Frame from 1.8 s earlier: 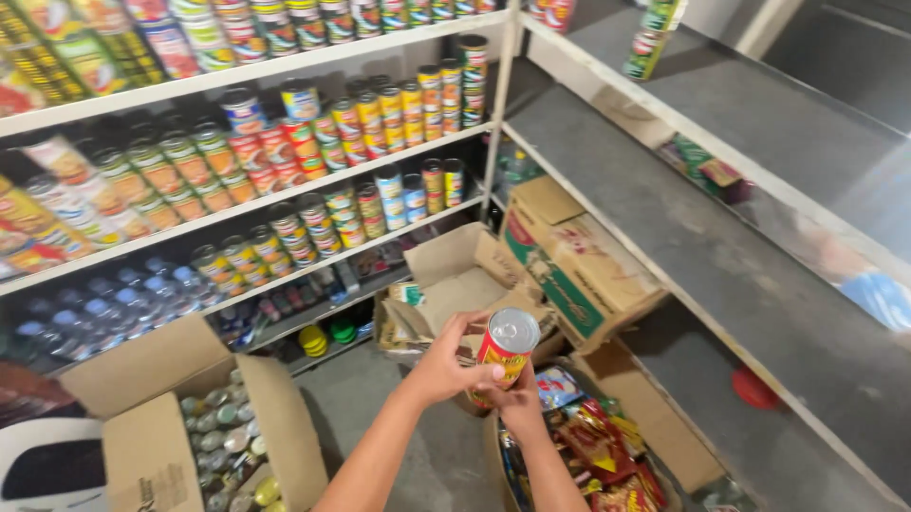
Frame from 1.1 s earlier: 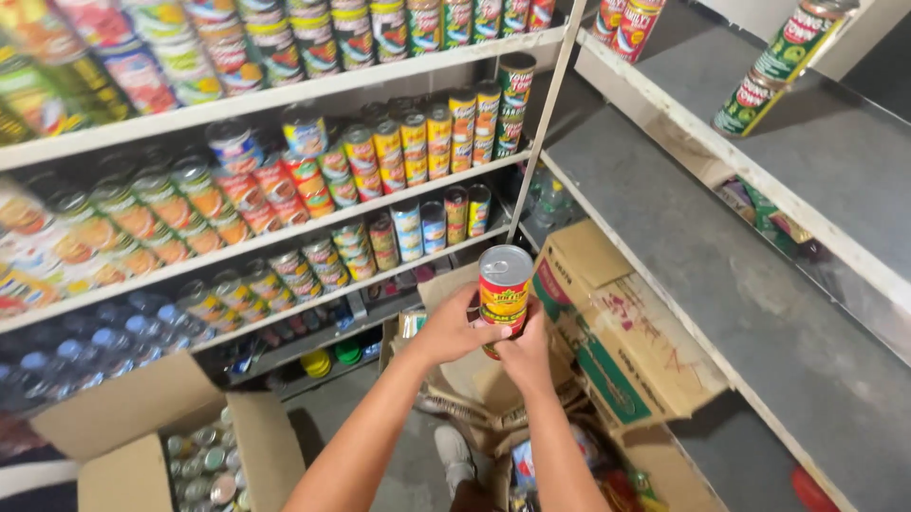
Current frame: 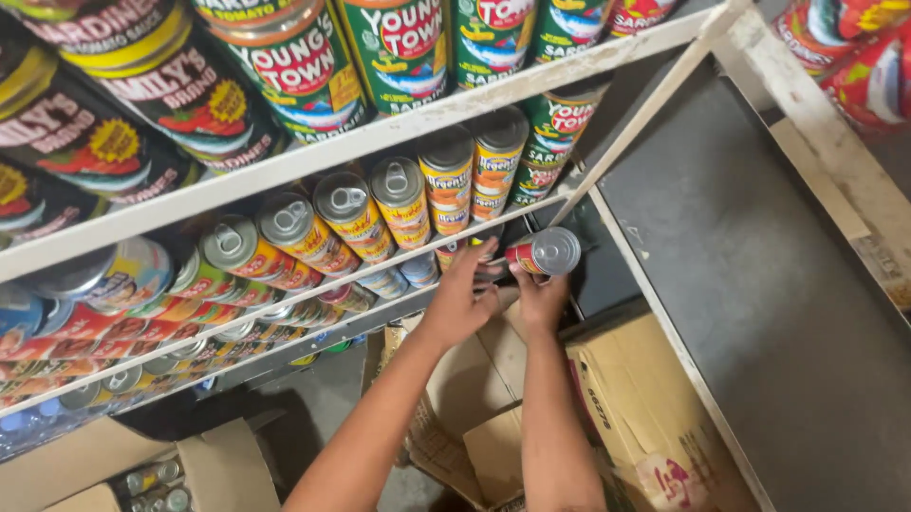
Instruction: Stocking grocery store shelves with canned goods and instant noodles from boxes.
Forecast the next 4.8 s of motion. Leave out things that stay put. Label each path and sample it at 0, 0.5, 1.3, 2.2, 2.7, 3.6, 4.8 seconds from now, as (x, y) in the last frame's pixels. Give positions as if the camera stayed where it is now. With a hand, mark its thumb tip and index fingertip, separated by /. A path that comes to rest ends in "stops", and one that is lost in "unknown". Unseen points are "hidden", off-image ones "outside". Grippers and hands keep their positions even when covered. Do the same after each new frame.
stacked pair of red and yellow cans: (538, 255) (533, 248) (528, 254) (519, 237) (525, 233) (530, 217) (514, 236)
left hand: (493, 292)/(495, 237) (520, 279)/(534, 246) (511, 253)/(521, 228) (507, 241)/(518, 219) (511, 232)/(529, 211) (516, 238)/(525, 204) outside
right hand: (513, 265)/(538, 248) (524, 251)/(536, 243) (544, 248)/(537, 242) (513, 249)/(524, 238) (502, 248)/(525, 237) (501, 248)/(518, 230) outside

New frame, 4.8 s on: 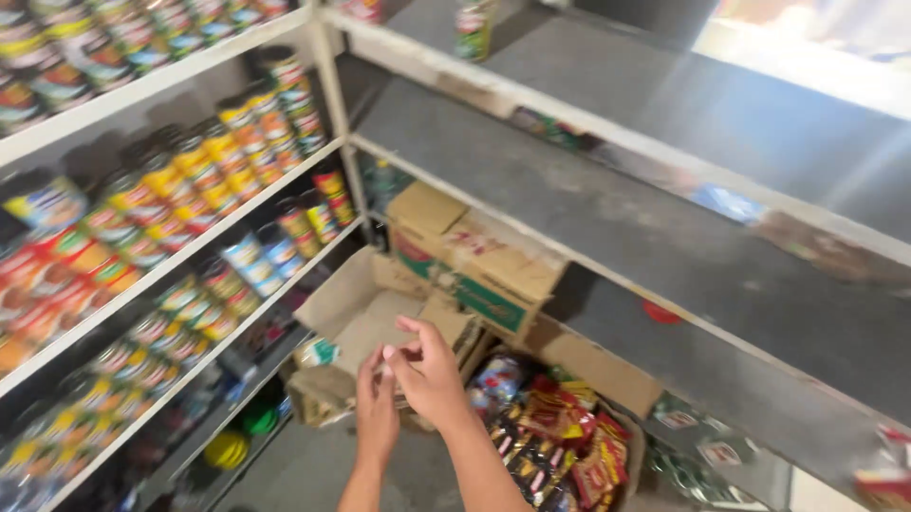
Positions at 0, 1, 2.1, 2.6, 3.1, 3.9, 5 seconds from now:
stacked pair of red and yellow Jolly corn cans: hidden outside (746, 432) (539, 475) outside (229, 507) outside
left hand: (388, 369)/(381, 347) (903, 502)/(885, 465) (794, 471)/(763, 417) outside/(540, 481) outside outside/(167, 476) outside
right hand: (389, 346)/(401, 317) (888, 499)/outside (713, 454)/(729, 425) (536, 509)/(526, 440) outside outside/(221, 497) outside/(172, 504)

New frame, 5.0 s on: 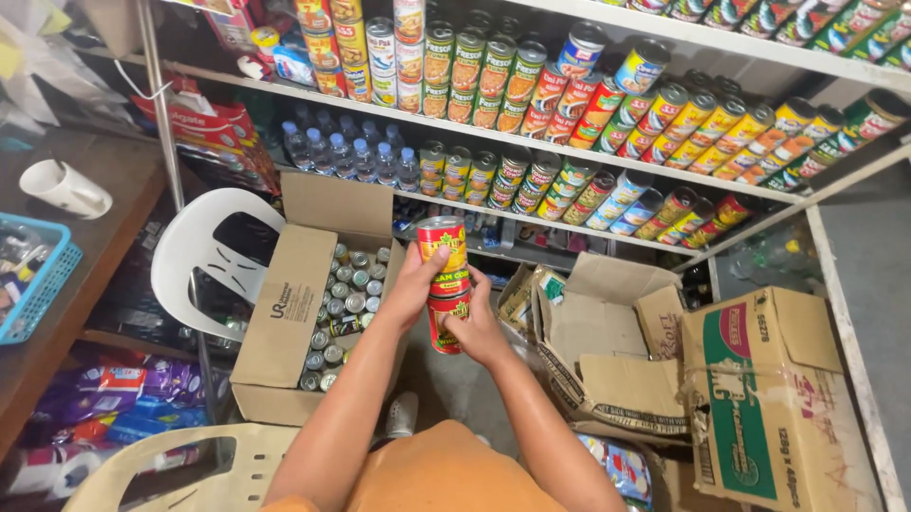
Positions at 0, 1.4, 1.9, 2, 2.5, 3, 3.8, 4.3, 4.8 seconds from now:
stacked pair of red and yellow Jolly corn cans: (447, 284) (474, 306) (394, 331) (381, 336) (369, 319) (414, 303) (439, 298) (470, 289) (586, 284)
left hand: (443, 247)/(444, 240) (470, 265)/(474, 260) (378, 290)/(383, 280) (362, 298)/(367, 286) (347, 283)/(348, 272) (402, 265)/(400, 259) (433, 265)/(431, 257) (482, 277)/(475, 250) (606, 278)/(610, 245)
right hand: (442, 313)/(466, 267) (500, 313)/(476, 303) (419, 330)/(402, 335) (406, 335)/(390, 343) (393, 316)/(377, 322) (440, 300)/(414, 299) (453, 303)/(441, 284) (479, 302)/(476, 285) (588, 300)/(596, 281)

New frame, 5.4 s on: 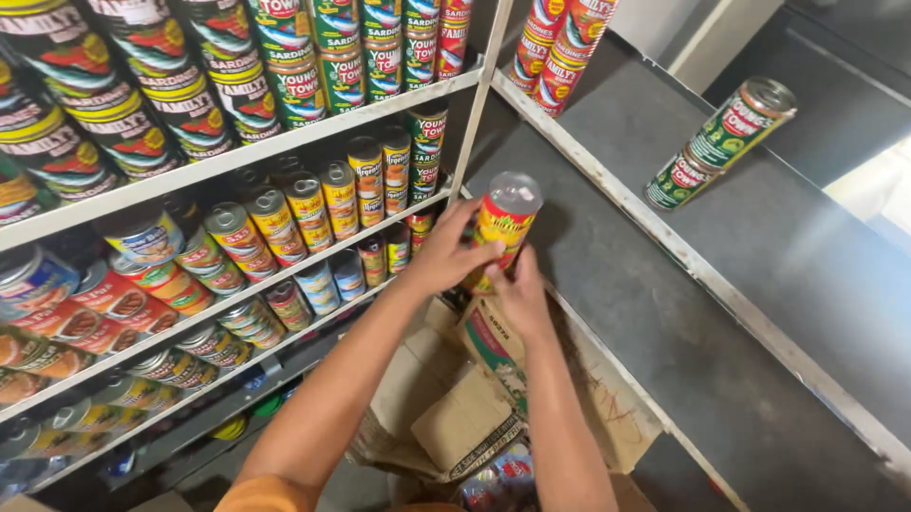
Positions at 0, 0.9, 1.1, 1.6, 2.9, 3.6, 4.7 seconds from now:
stacked pair of red and yellow Jolly corn cans: (498, 233) (529, 172) (531, 169) (527, 164) (512, 161) (507, 161) (495, 127)
left hand: (499, 247)/(483, 198) (518, 175)/(514, 137) (515, 169)/(516, 136) (508, 180)/(500, 155) (492, 210)/(482, 170) (474, 228)/(458, 190) (616, 221)/(613, 199)
right hand: (485, 263)/(502, 234) (516, 186)/(529, 165) (518, 184)/(532, 165) (511, 183)/(533, 167) (488, 190)/(519, 165) (484, 192)/(510, 166) (717, 183)/(784, 160)

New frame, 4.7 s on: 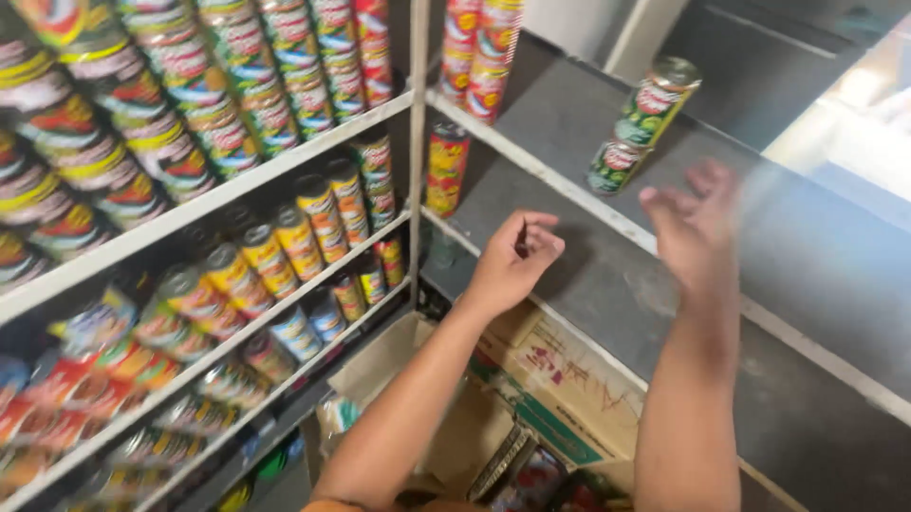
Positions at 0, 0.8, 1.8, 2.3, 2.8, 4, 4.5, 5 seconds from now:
stacked pair of green Young's Town sardine cans: (642, 127) (602, 82) (608, 88) (620, 86) (625, 98) (621, 95) (573, 79) (534, 60)
left hand: (560, 248)/(553, 225) (600, 171)/(589, 131) (602, 168)/(585, 125) (603, 160)/(587, 121) (602, 163)/(588, 114) (600, 156)/(605, 71) (555, 143)/(544, 66) (495, 122)/(481, 54)
right hand: (649, 194)/(706, 163) (620, 114)/(641, 95) (617, 105)/(645, 94) (635, 102)/(648, 84) (648, 104)/(642, 91) (628, 118)/(633, 100) (556, 111)/(581, 89) (513, 88)/(542, 70)

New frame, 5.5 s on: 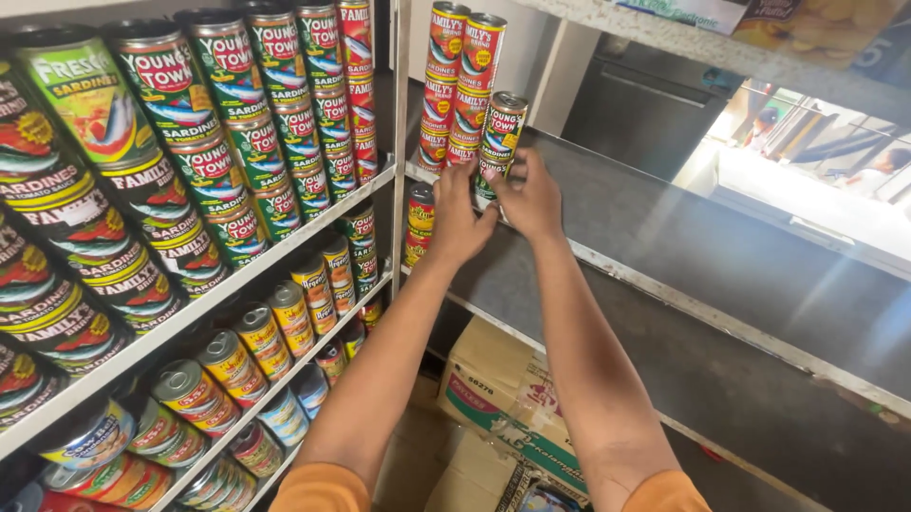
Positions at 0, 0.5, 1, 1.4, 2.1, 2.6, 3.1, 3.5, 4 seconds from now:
stacked pair of green Young's Town sardine cans: (497, 145) (488, 147) (487, 145) (487, 153) (476, 150) (476, 150) hidden hidden hidden
left hand: (492, 207)/(471, 158) (488, 221)/(463, 168) (488, 229)/(463, 175) (485, 231)/(465, 172) (454, 295)/(443, 252) (324, 493)/(317, 453) outside outside outside
right hand: (487, 173)/(511, 155) (479, 189)/(506, 156) (482, 191)/(507, 163) (481, 194)/(503, 158) (499, 202)/(526, 161) (323, 439)/(309, 420) outside outside outside

